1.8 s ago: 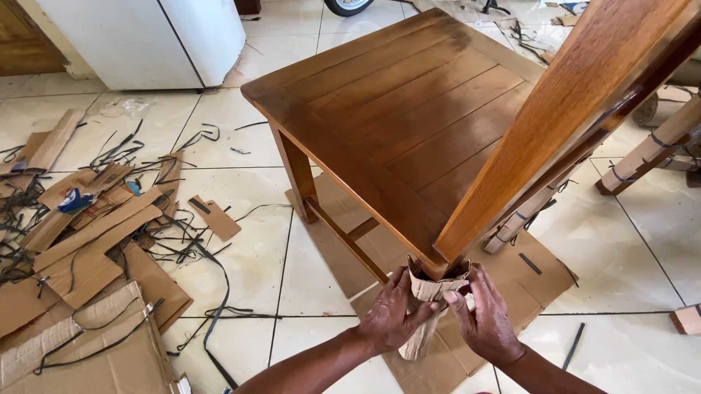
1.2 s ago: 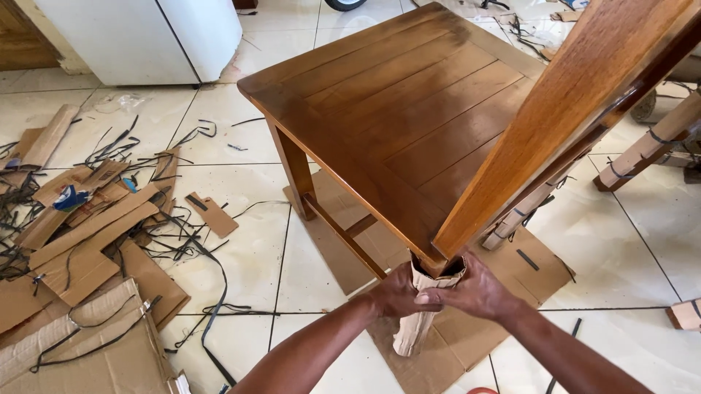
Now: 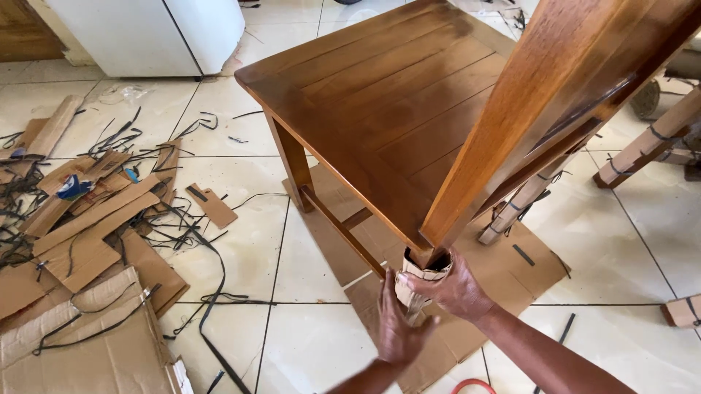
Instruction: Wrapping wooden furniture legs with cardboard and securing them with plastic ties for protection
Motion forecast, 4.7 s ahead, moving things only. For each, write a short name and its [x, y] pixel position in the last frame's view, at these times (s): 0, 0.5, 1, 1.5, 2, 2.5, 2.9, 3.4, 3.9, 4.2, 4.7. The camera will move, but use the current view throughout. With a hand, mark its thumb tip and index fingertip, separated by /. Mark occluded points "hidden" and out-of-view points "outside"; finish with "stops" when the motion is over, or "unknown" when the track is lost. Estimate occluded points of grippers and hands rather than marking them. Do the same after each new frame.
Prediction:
varnished wooden chair: [400, 113] [400, 113] [400, 113] [400, 113] [400, 113] [400, 113] [400, 113] [400, 113] [388, 114] [398, 122] [451, 126]
folded cardboard sleeve: [414, 291] [410, 290] [409, 296] [404, 301] [408, 317] [369, 306] [348, 281] [325, 288] [337, 288] [354, 242] [402, 274]
left hand: [439, 316]/[389, 272] [429, 295]/[409, 276] [430, 311]/[372, 287] [412, 330]/[391, 314] [363, 339]/[361, 319] [326, 299]/[331, 295] [315, 281]/[323, 272] [329, 277]/[318, 263] [353, 280]/[332, 263] [358, 274]/[347, 257] [400, 281]/[404, 262]
right hand: [407, 284]/[423, 263] [416, 285]/[391, 284] [420, 280]/[395, 280] [405, 296]/[425, 255] [448, 315]/[457, 299] [428, 340]/[431, 320] [411, 330]/[418, 307] [409, 316]/[424, 312] [392, 292]/[408, 266] [413, 307]/[409, 292] [499, 305]/[494, 270]

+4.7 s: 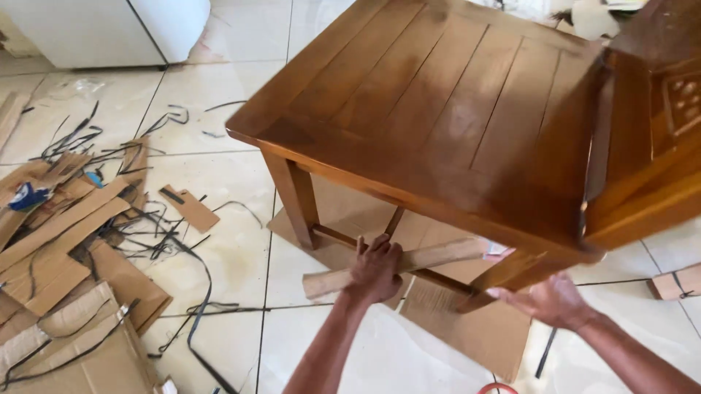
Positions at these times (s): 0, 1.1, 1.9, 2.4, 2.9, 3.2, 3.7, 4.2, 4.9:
folded cardboard sleeve: [394, 266] [424, 294] [424, 272] [421, 275] [420, 276] [420, 278] [415, 276] [415, 282] [424, 280]
left hand: [393, 272]/[396, 253] [422, 305]/[426, 282] [398, 283]/[389, 264] [395, 291]/[392, 260] [408, 288]/[387, 270] [415, 295]/[390, 274] [428, 291]/[437, 261] [452, 279]/[446, 271] [480, 292]/[459, 273]
right hand: [494, 294]/[487, 259] [455, 313]/[459, 282] [451, 287]/[448, 257] [466, 292]/[456, 273] [461, 292]/[458, 281] [463, 293]/[462, 286] [464, 284]/[461, 280] [466, 283]/[474, 290] [580, 342]/[576, 335]

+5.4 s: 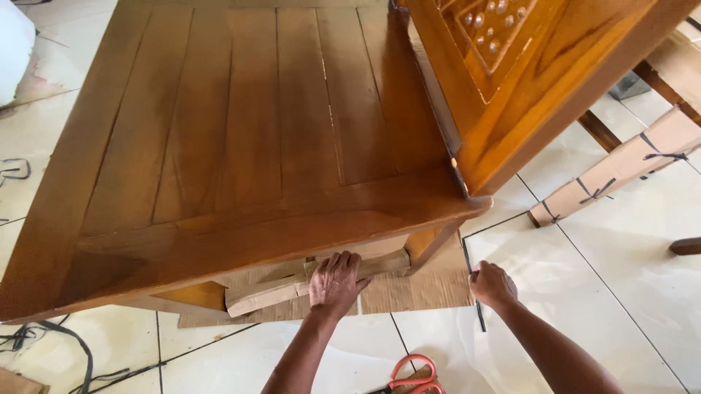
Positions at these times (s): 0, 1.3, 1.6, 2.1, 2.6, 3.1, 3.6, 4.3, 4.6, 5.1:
thin black plastic tie: [115, 375] [115, 375] [115, 375] [115, 375] [115, 375] [115, 375] [115, 375] [156, 377] [170, 388] [231, 361]
long black strap: [88, 367] [88, 367] [88, 367] [88, 367] outside outside [54, 393] stops
left hand: [368, 281]/[354, 268] [279, 317]/[283, 306] outside outside outside outside outside/[128, 388] [177, 376]/[179, 366] [185, 369]/[193, 361] [227, 354]/[226, 357]
right hand: [474, 277]/[476, 274] [337, 350]/[341, 346] [305, 362]/[310, 362] [281, 379]/[260, 363] [283, 387]/[267, 370] outside/[260, 372] [285, 384]/[266, 371] [231, 391]/[232, 362] [196, 383]/[196, 383] [264, 357]/[270, 364]

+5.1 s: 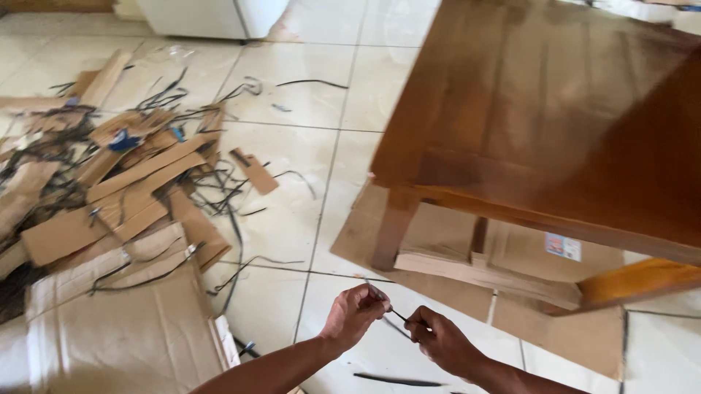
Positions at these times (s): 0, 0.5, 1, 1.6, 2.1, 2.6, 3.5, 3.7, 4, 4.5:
thin black plastic tie: [396, 314] [497, 326] [544, 321] [558, 336] [558, 335] [553, 334] [564, 327] [566, 326] [584, 318] [568, 322]
left hand: [387, 307]/[385, 309] [488, 305]/[483, 300] [504, 284]/[510, 279] [523, 306]/[527, 291] [554, 313]/[542, 276] [552, 284]/[525, 291] [569, 297]/[556, 294] [566, 300]/[557, 297] [553, 300]/[555, 294] [558, 300]/[549, 297]
right hand: [409, 326]/[411, 335] [498, 345]/[497, 332] [528, 339]/[521, 347] [541, 321]/[541, 320] [541, 314]/[540, 317] [537, 315]/[537, 320] [552, 309]/[555, 303] [552, 304]/[549, 304] [568, 303]/[561, 310] [566, 325]/[549, 310]

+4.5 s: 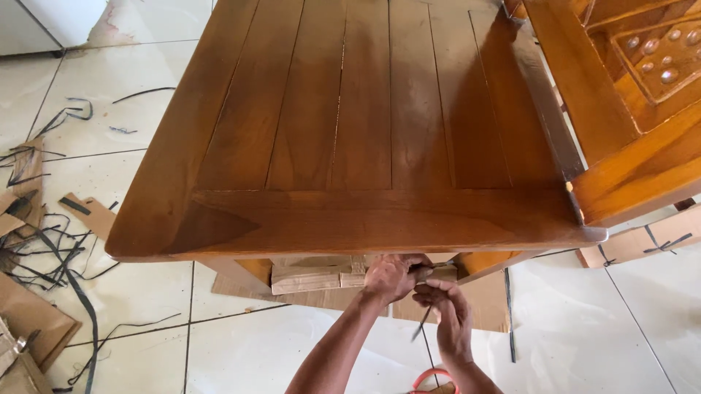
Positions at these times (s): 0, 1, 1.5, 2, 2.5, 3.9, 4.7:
thin black plastic tie: [429, 301] [431, 280] [437, 284] [439, 274] [432, 280] [440, 277] [432, 280]
left hand: [433, 271]/[428, 269] [406, 255]/[398, 260] [422, 250]/[401, 242] [424, 276]/[433, 262] [438, 275]/[433, 274] [435, 280]/[427, 265] [403, 268]/[400, 258]
right hand: [438, 295]/[424, 285] [425, 298]/[426, 297] [431, 298]/[432, 298] [440, 282]/[438, 286] [436, 293]/[433, 282] [444, 281]/[434, 285] [442, 300]/[433, 287]

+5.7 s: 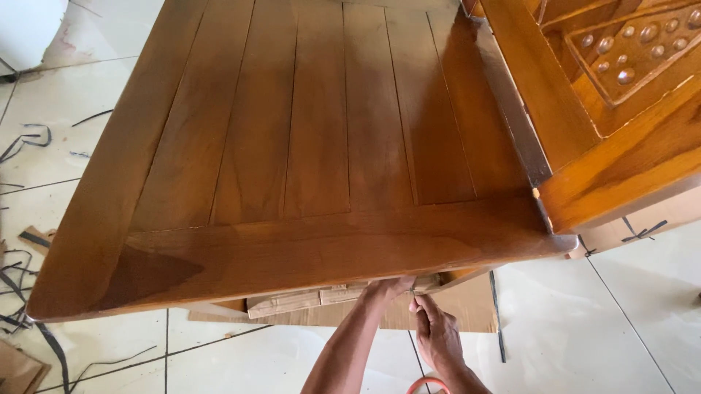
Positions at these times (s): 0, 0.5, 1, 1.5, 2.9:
left hand: [406, 268]/[396, 262] [388, 287]/[400, 262] [402, 267]/[392, 265] [396, 284]/[410, 278] [406, 284]/[401, 282]
right hand: [420, 310]/[413, 307] [421, 309]/[412, 306] [421, 310]/[409, 305] [410, 314]/[412, 287] [412, 296]/[412, 289]

